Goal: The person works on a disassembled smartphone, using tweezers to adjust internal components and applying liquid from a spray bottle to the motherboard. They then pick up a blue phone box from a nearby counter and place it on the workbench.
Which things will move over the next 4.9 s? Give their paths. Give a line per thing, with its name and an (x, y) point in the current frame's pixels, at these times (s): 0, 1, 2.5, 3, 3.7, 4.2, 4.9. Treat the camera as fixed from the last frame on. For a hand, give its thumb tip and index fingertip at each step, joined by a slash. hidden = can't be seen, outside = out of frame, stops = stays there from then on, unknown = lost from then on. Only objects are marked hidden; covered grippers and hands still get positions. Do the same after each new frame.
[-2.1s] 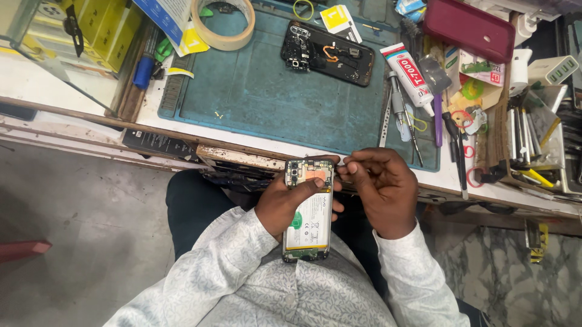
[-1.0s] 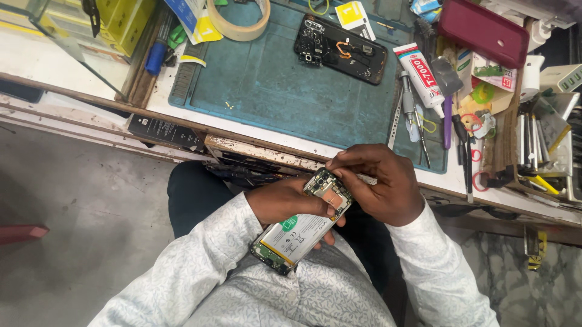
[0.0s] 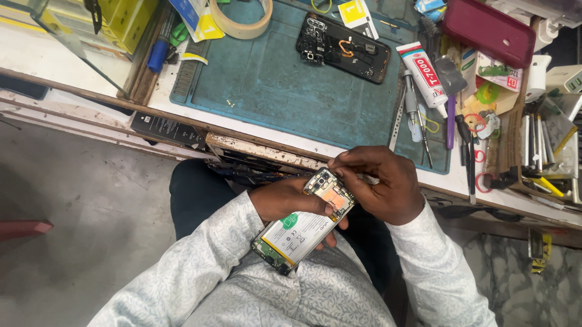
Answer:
opened smartphone with exposed battery: (303, 221) (303, 221) (300, 222) (303, 222) (298, 210) (301, 199) (302, 201)
left hand: (329, 210)/(341, 211) (328, 210)/(342, 212) (324, 214)/(338, 216) (321, 173)/(345, 207) (262, 135)/(345, 173) (261, 143)/(329, 150) (266, 150)/(325, 150)
right hand: (342, 170)/(349, 154) (334, 176)/(341, 162) (334, 190)/(328, 182) (325, 171)/(323, 155) (374, 170)/(378, 162) (344, 184)/(345, 175) (340, 180)/(342, 171)

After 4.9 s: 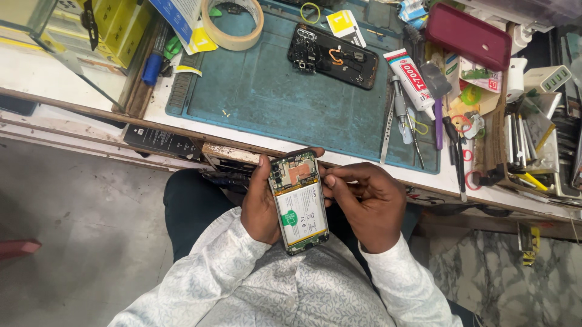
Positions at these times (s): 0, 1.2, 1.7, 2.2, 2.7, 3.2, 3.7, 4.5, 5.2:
left hand: (261, 155)/(318, 152) (257, 158)/(317, 155) (259, 161)/(314, 154) (259, 158)/(317, 153) (267, 163)/(315, 156) (277, 169)/(320, 154) (267, 161)/(322, 167) (270, 163)/(323, 163) (274, 166)/(319, 160)
right hand: (335, 179)/(336, 170) (331, 189)/(340, 171) (325, 189)/(335, 170) (329, 180)/(340, 163) (327, 166)/(337, 150) (323, 172)/(328, 164) (327, 166)/(334, 155) (330, 162)/(338, 163) (328, 168)/(334, 169)

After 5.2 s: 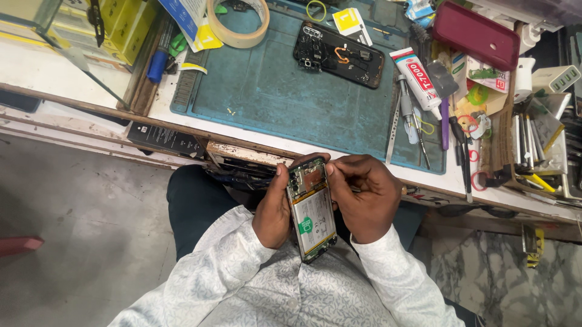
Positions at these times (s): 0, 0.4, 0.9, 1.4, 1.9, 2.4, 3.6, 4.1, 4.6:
left hand: (278, 166)/(323, 161) (278, 165)/(324, 160) (275, 164)/(326, 171) (273, 162)/(327, 170) (284, 175)/(330, 164) (300, 186)/(331, 160) (277, 166)/(331, 163) (273, 160)/(334, 185) (273, 160)/(330, 169)
right hand: (332, 170)/(338, 170) (325, 176)/(330, 177) (336, 171)/(341, 170) (338, 172)/(345, 171) (342, 178)/(351, 177) (335, 177)/(346, 184) (342, 172)/(351, 172) (339, 175)/(346, 171) (335, 181)/(342, 178)

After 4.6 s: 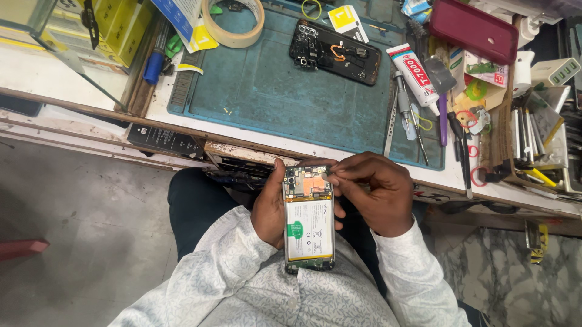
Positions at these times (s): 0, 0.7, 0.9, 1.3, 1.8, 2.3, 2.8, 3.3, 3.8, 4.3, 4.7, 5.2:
left hand: (274, 160)/(332, 169) (274, 160)/(332, 176) (276, 160)/(334, 174) (283, 159)/(334, 196) (285, 160)/(337, 182) (283, 159)/(339, 175) (284, 158)/(337, 177) (284, 159)/(335, 173) (285, 159)/(336, 181) (281, 160)/(336, 174) stops
right hand: (336, 180)/(343, 177) (334, 181)/(341, 178) (337, 181)/(341, 181) (337, 183)/(343, 181) (343, 175)/(348, 171) (351, 166)/(343, 157) (347, 172)/(345, 155) (347, 175)/(349, 165) (344, 176)/(345, 170) (347, 172)/(348, 162) (355, 166)/(349, 162) (355, 166)/(349, 171)

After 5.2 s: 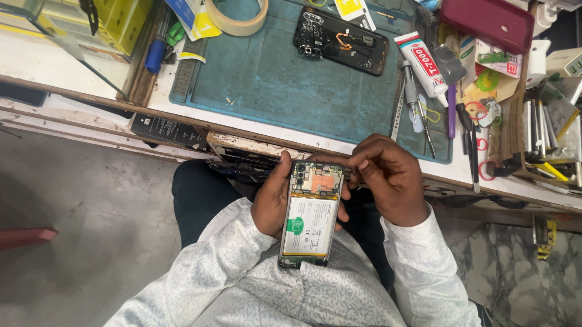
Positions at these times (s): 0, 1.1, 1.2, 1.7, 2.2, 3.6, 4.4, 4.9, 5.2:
left hand: (280, 150)/(342, 164) (277, 160)/(338, 168) (279, 163)/(339, 169) (277, 162)/(336, 176) (273, 158)/(335, 178) (267, 158)/(339, 180) (260, 160)/(339, 162) (276, 159)/(338, 173) (294, 169)/(346, 182)
right hand: (360, 159)/(353, 164) (357, 163)/(350, 162) (358, 163)/(352, 159) (360, 160)/(367, 142) (350, 161)/(353, 154) (350, 163)/(352, 155) (353, 166)/(358, 156) (400, 99)/(402, 84) (395, 102)/(396, 88)

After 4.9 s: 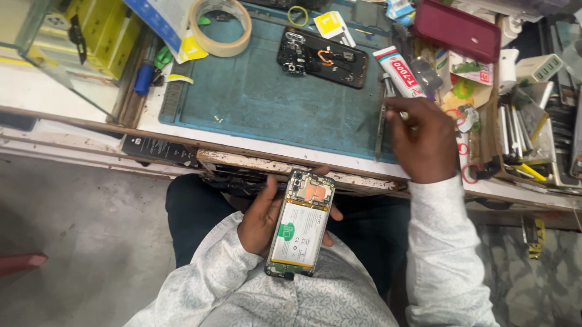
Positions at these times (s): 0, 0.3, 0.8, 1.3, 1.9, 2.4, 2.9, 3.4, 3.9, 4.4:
opened smartphone with exposed battery: (300, 223) (303, 223) (294, 227) (292, 238) stops
silver metal tweezers: (380, 127) (383, 127) (446, 134) (358, 174) (359, 188) (345, 178) (343, 168) (344, 166) (350, 206) (341, 174)
left hand: (268, 173)/(329, 185) (285, 182)/(336, 194) (265, 166)/(336, 200) (271, 170)/(331, 225) (270, 172)/(330, 228) (276, 178)/(330, 236) (279, 177)/(330, 237) (280, 177)/(336, 228) (276, 176)/(329, 230) (281, 179)/(329, 237)
right hand: (385, 113)/(386, 99) (381, 115)/(381, 102) (417, 146)/(418, 142) (343, 183)/(353, 169) (335, 196)/(347, 184) (330, 189)/(345, 178) (329, 185)/(334, 171) (329, 181)/(336, 169) (323, 205)/(337, 201) (329, 186)/(336, 173)

